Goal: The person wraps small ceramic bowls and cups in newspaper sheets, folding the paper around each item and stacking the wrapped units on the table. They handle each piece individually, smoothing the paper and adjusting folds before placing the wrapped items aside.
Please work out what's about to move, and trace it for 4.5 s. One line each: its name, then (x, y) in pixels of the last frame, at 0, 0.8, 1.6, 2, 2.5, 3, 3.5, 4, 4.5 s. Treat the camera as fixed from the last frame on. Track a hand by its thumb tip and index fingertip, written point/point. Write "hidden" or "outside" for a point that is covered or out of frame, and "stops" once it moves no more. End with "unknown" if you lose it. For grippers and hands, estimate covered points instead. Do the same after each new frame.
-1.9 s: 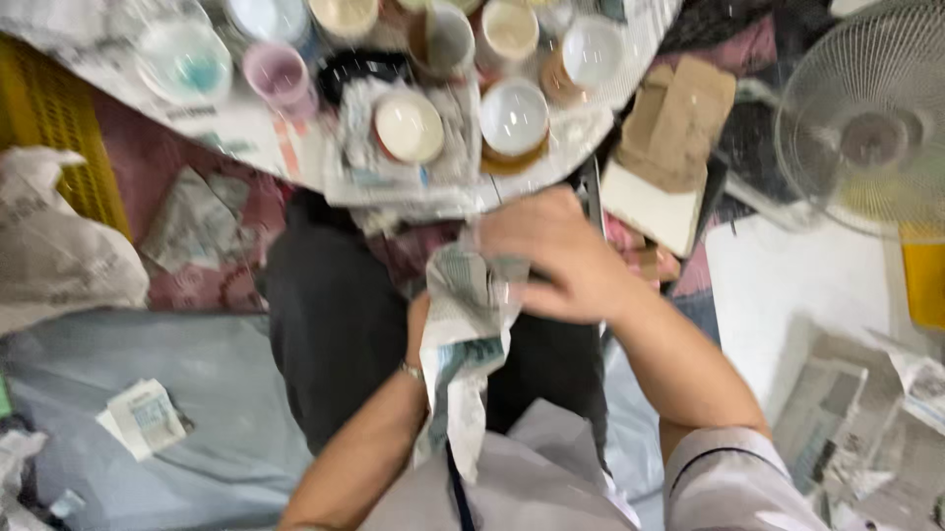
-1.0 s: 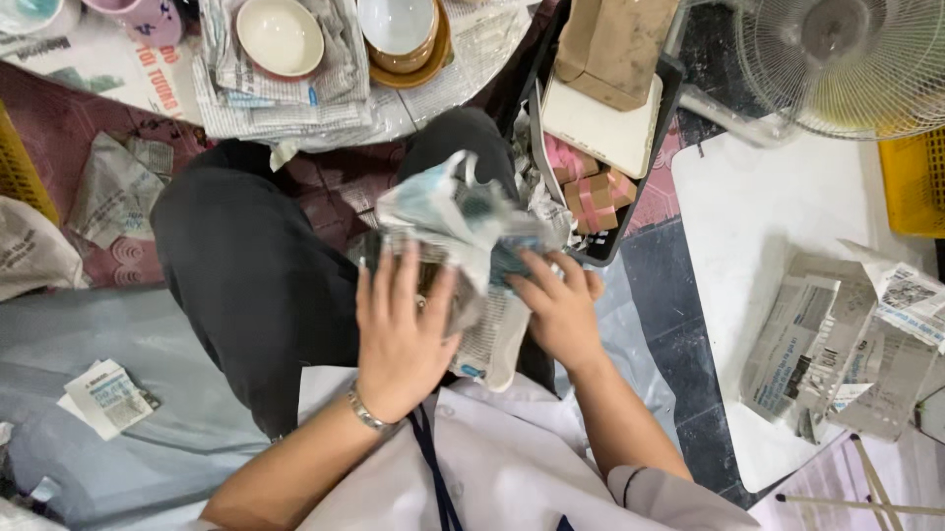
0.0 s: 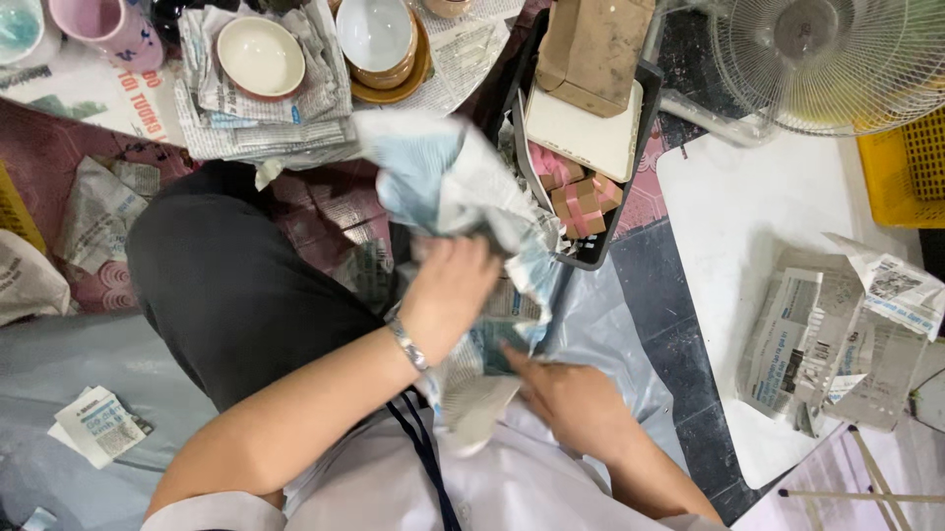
newspaper sheet with blue print: (470, 273) (469, 310) (463, 267) (452, 291) (450, 290) (438, 304) (440, 291) (429, 301) (425, 298)
left hand: (472, 287)/(477, 268) (513, 281)/(547, 245) (497, 278)/(547, 240) (393, 288)/(432, 270) (387, 300)/(427, 287) (365, 312)/(413, 292) (390, 334)/(412, 323) (384, 336)/(394, 315) (382, 330)/(394, 314)
right hand: (523, 395)/(507, 338) (575, 303)/(541, 275) (559, 320)/(534, 276) (557, 294)/(543, 280) (550, 309)/(547, 288) (541, 295)/(547, 297) (535, 292)/(533, 269) (527, 312)/(525, 303) (508, 332)/(506, 299)

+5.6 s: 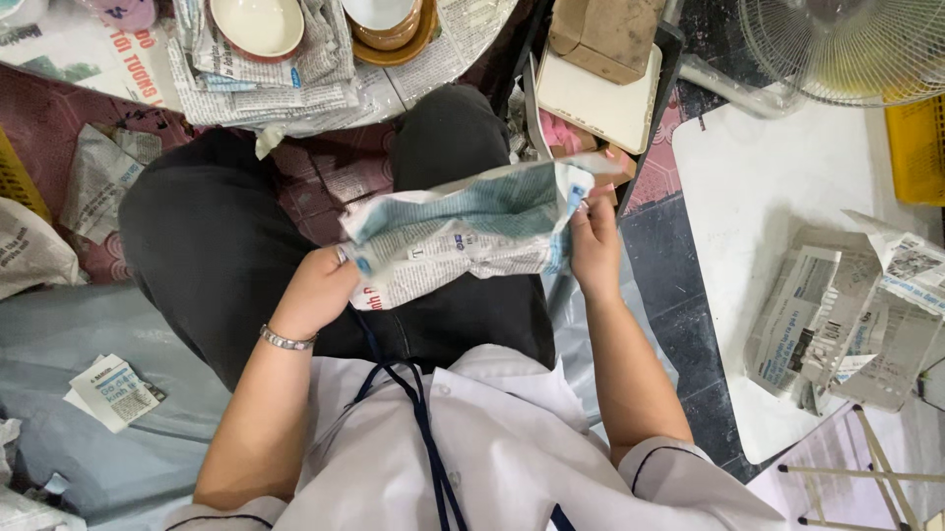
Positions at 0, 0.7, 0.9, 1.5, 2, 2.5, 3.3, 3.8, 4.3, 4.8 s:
newspaper sheet with blue print: (467, 233) (461, 225) (467, 212) (474, 201) (462, 195) (461, 173) (461, 244) (455, 243) (467, 265) (478, 239)
left hand: (365, 262)/(377, 263) (394, 209)/(332, 191) (411, 201)/(303, 166) (445, 220)/(474, 188) (469, 209)/(438, 149) (508, 209)/(479, 110) (503, 214)/(480, 145) (504, 252)/(504, 177) (393, 275)/(434, 241) (416, 264)/(409, 272)
right hand: (579, 210)/(577, 198) (544, 213)/(541, 197) (545, 208)/(539, 202) (550, 193)/(566, 161) (540, 190)/(547, 154) (557, 173)/(556, 160) (543, 297)/(539, 315) (558, 262)/(565, 211) (534, 287)/(510, 272) (541, 267)/(531, 246)

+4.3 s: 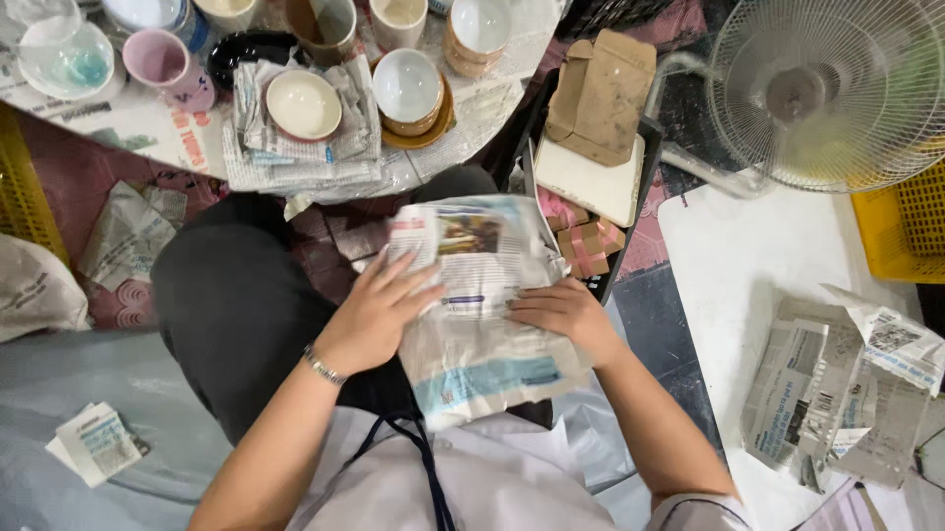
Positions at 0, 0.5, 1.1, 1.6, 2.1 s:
newspaper sheet with blue print: (475, 307) (484, 285) (479, 283) (472, 275) (464, 277)
left hand: (406, 314)/(446, 284) (427, 305)/(419, 313) (434, 250)/(432, 264) (425, 254)/(416, 227) (507, 307)/(490, 249)
right hand: (537, 330)/(515, 315) (542, 314)/(533, 294) (522, 298)/(524, 280) (519, 262)/(524, 236) (512, 262)/(526, 258)

